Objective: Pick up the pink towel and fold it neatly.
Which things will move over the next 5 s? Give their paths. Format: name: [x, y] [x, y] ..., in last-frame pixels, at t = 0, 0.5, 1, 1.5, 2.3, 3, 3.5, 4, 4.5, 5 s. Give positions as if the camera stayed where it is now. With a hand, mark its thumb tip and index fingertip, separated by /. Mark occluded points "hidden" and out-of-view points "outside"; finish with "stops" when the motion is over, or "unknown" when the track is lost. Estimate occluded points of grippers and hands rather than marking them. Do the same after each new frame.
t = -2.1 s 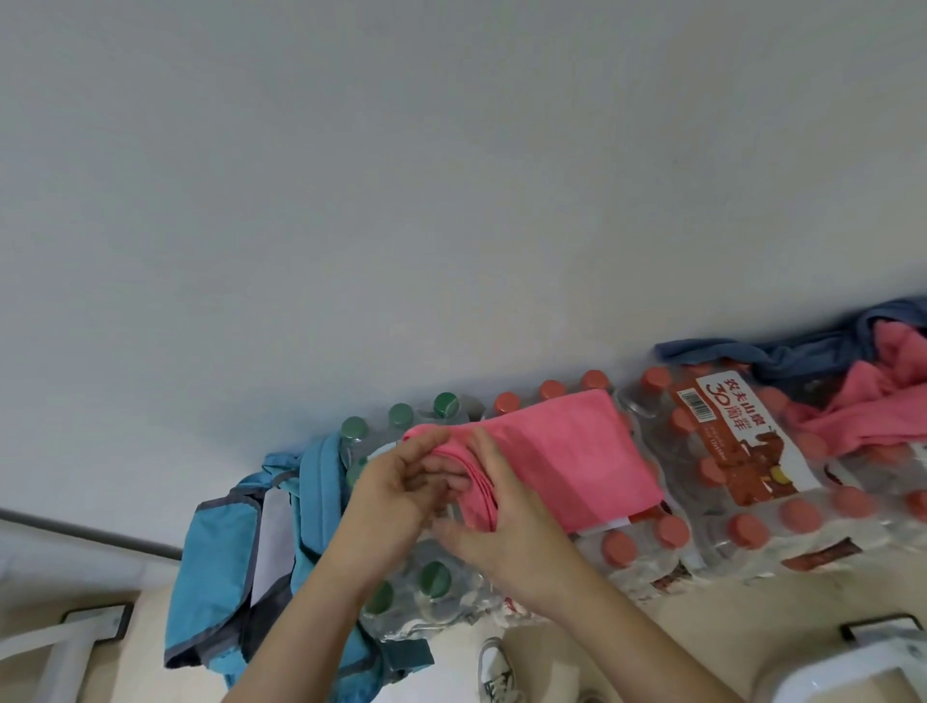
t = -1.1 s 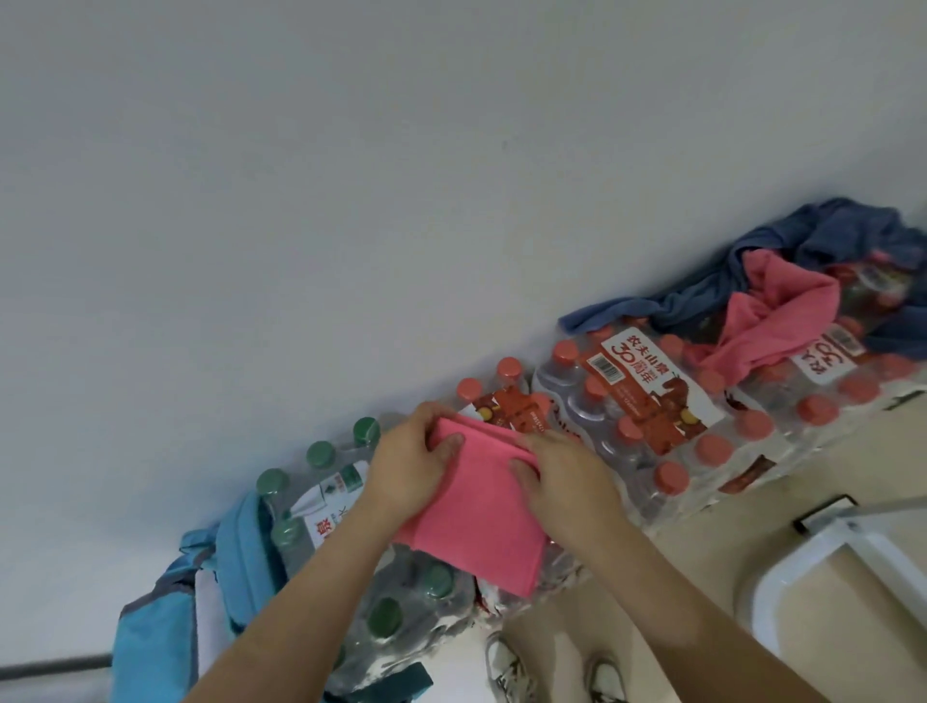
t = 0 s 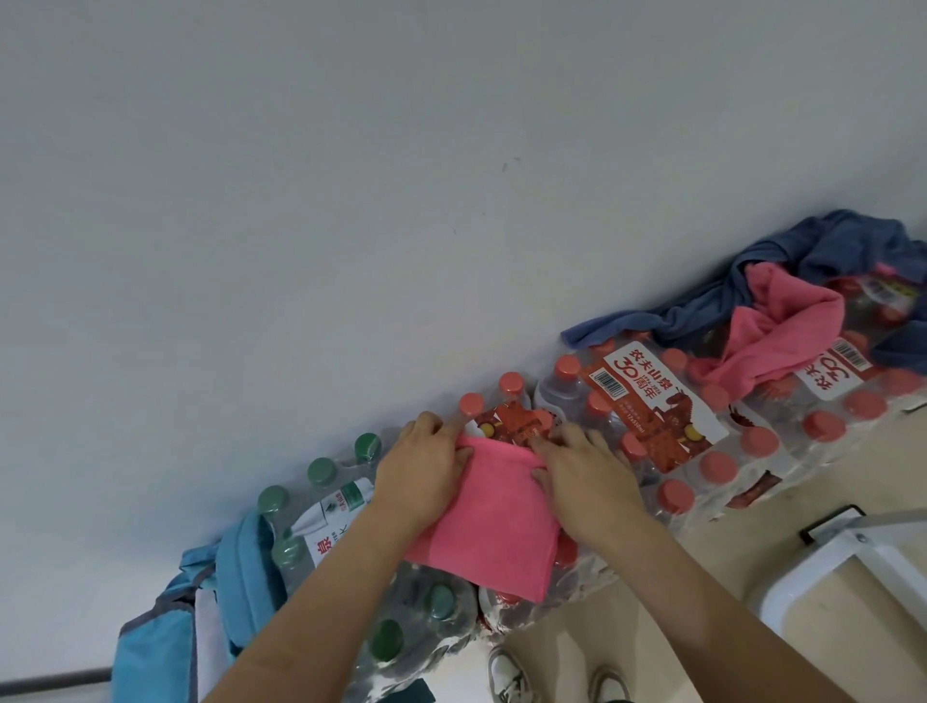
pink towel: [492, 519] [496, 532] [478, 392] [504, 467] [509, 463] [516, 508] [530, 508] [524, 497] [520, 501] [520, 470]
left hand: [468, 440]/[461, 424] [458, 476]/[477, 456] [419, 419]/[448, 376] [516, 536]/[516, 492] [490, 559]/[497, 510] [561, 619]/[530, 568] [486, 500]/[467, 500] [472, 475]/[450, 480] [511, 541]/[486, 494] [497, 509]/[486, 480]
right hand: [530, 462]/[528, 438] [518, 470]/[523, 447] [520, 387]/[530, 383] [591, 506]/[565, 484] [558, 560]/[560, 513] [583, 565]/[562, 557] [544, 481]/[544, 478] [534, 458]/[544, 457] [541, 479]/[521, 472] [548, 482]/[531, 434]

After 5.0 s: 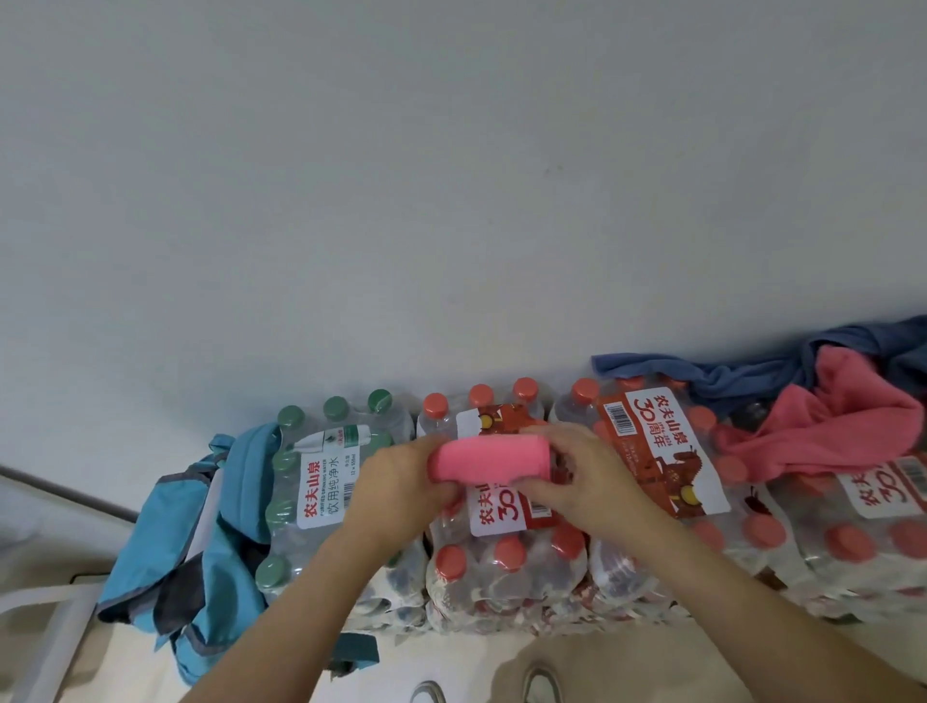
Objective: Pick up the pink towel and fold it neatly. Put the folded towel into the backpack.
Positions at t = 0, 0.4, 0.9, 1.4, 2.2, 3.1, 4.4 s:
pink towel: [491, 459] [479, 466] [359, 530] [42, 594] [198, 526] [202, 519] hidden
teal backpack: [200, 548] [200, 548] [200, 548] [200, 548] [214, 557] [221, 553] [221, 553]
left hand: [458, 486]/[458, 457] [484, 501]/[487, 510] [358, 508]/[332, 456] [82, 612]/[28, 559] [210, 542]/[215, 486] [218, 514]/[239, 476] [717, 505]/[735, 502]
right hand: [511, 478]/[515, 432] [495, 465]/[499, 441] [371, 526]/[364, 478] [140, 559]/[127, 536] [245, 490]/[239, 449] [203, 543]/[226, 543] [854, 574]/[892, 494]

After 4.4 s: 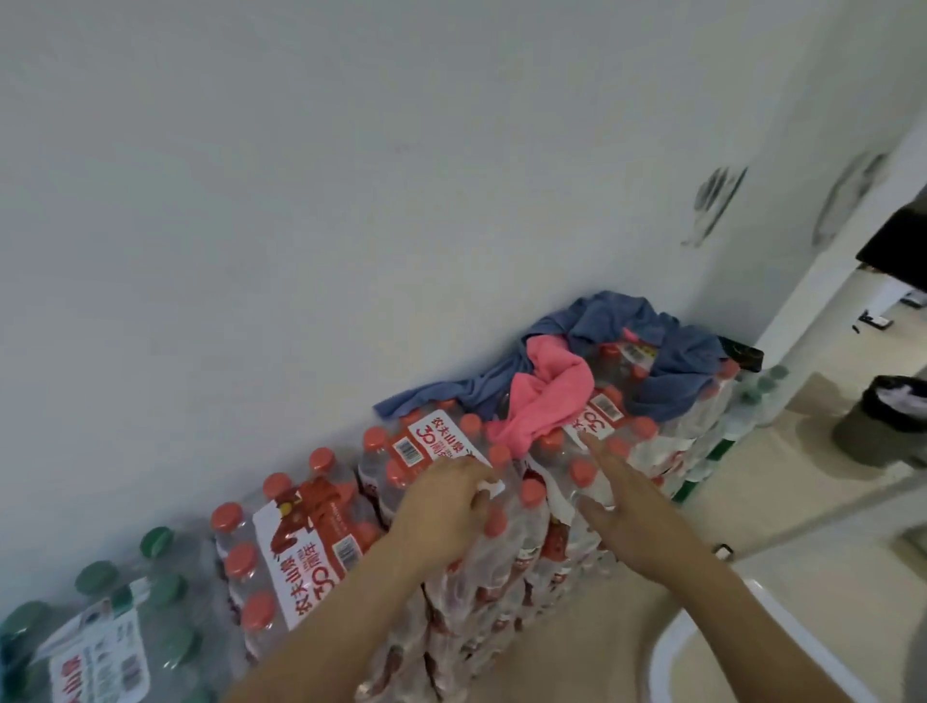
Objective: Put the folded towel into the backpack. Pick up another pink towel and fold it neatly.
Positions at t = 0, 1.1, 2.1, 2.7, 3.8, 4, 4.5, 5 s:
pink towel: [545, 394] [453, 355] [432, 469] [384, 538] [292, 563] [275, 578] [291, 569] [291, 569]
left hand: [483, 488]/[498, 479] [392, 237]/[421, 235] [232, 395]/[223, 421] [142, 511]/[105, 507] outside outside outside outside/[97, 698]
right hand: [576, 494]/[575, 427] [506, 277]/[509, 288] [552, 290]/[514, 314] [420, 393]/[409, 380] [55, 560]/[47, 560] [42, 593]/[21, 585] [40, 669]/[35, 605] [184, 527]/[185, 492]

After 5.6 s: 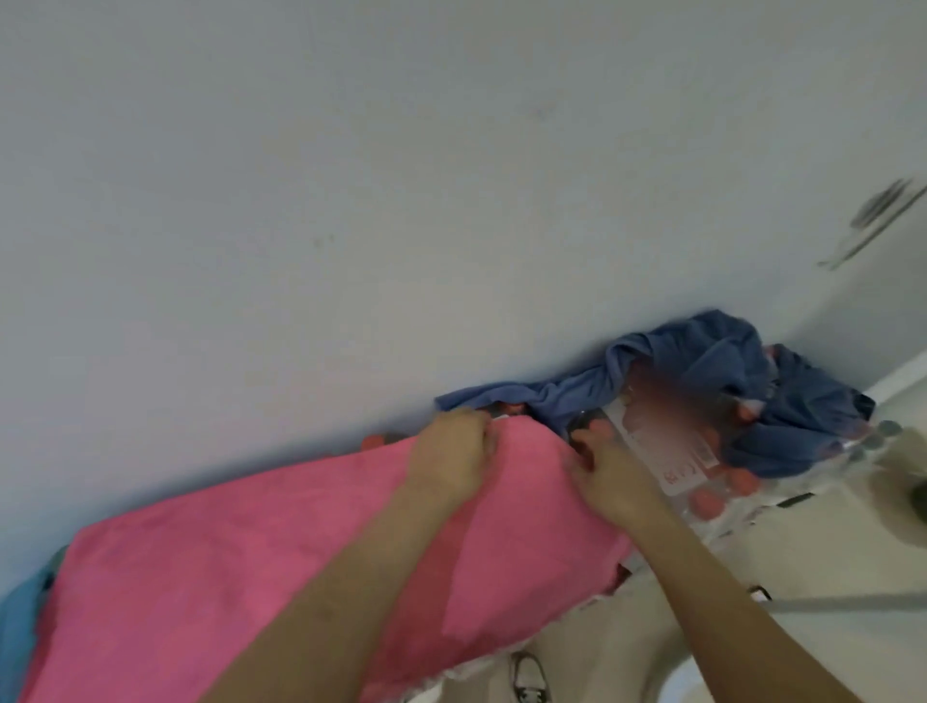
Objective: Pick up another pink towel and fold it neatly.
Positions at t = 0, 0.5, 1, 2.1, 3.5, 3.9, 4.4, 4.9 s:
pink towel: [333, 573] [380, 545] [392, 536] [400, 534] [382, 557] [368, 566] [315, 595] [270, 631]
left hand: [487, 425]/[485, 424] [482, 388]/[483, 388] [533, 409]/[559, 380] [558, 414]/[564, 398] [623, 554]/[648, 533] [555, 594]/[596, 530] outside/[350, 618] outside
right hand: [569, 460]/[571, 441] [582, 429]/[579, 397] [572, 430]/[558, 391] [624, 486]/[624, 470] [560, 368]/[568, 374] [539, 355]/[530, 348] [315, 371]/[309, 371] [94, 486]/[93, 488]

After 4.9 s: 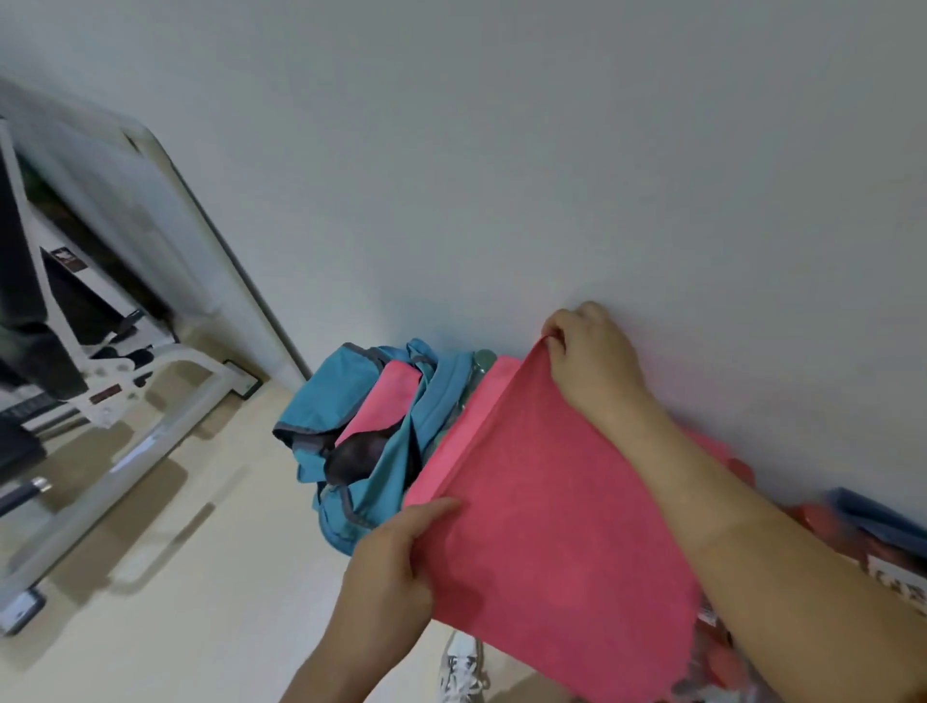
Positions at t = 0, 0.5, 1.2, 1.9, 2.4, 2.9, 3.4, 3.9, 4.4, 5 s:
pink towel: [565, 529] [548, 522] [553, 507] [554, 507] [547, 501] [549, 477] outside [665, 561] [552, 497] [556, 479]
left hand: [406, 579]/[470, 502] [386, 565]/[425, 481] [491, 360]/[496, 349] [504, 364]/[511, 363] [488, 350]/[499, 329] [452, 303]/[470, 293] outside [505, 601]/[544, 612] [402, 560]/[429, 532] [419, 488]/[433, 482]
right hand: [555, 336]/[548, 335] [499, 360]/[504, 357] [509, 370]/[497, 357] [526, 367]/[512, 353] [553, 404]/[558, 390] [743, 424]/[754, 416] outside [636, 365]/[624, 359] [487, 351]/[490, 318] [541, 630]/[561, 569]

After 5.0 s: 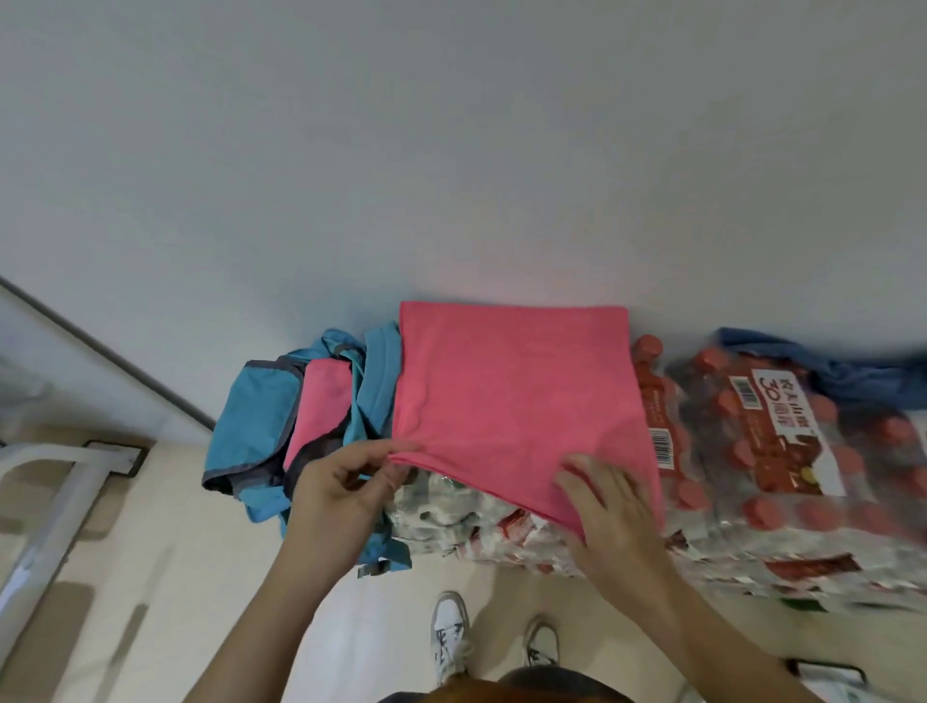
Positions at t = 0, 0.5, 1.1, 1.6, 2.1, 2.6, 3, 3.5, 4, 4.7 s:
pink towel: [521, 406] [530, 423] [546, 418] [523, 397] [524, 397] [528, 402] [615, 280] [570, 434] [561, 438] [574, 433]
left hand: [407, 462]/[421, 449] [411, 505]/[439, 494] [422, 399]/[434, 414] [405, 353]/[407, 358] [409, 350]/[404, 344] [414, 356]/[409, 357] [445, 299]/[476, 274] [442, 482]/[459, 482] [487, 404]/[449, 388] [463, 397]/[450, 386]
right hand: [553, 538]/[554, 479] [686, 559]/[667, 520] [693, 394]/[690, 383] [631, 328]/[626, 332] [624, 332]/[617, 332] [628, 346]/[625, 341] [774, 314]/[787, 297] [717, 496]/[720, 488] [587, 413]/[606, 363] [489, 404]/[523, 364]

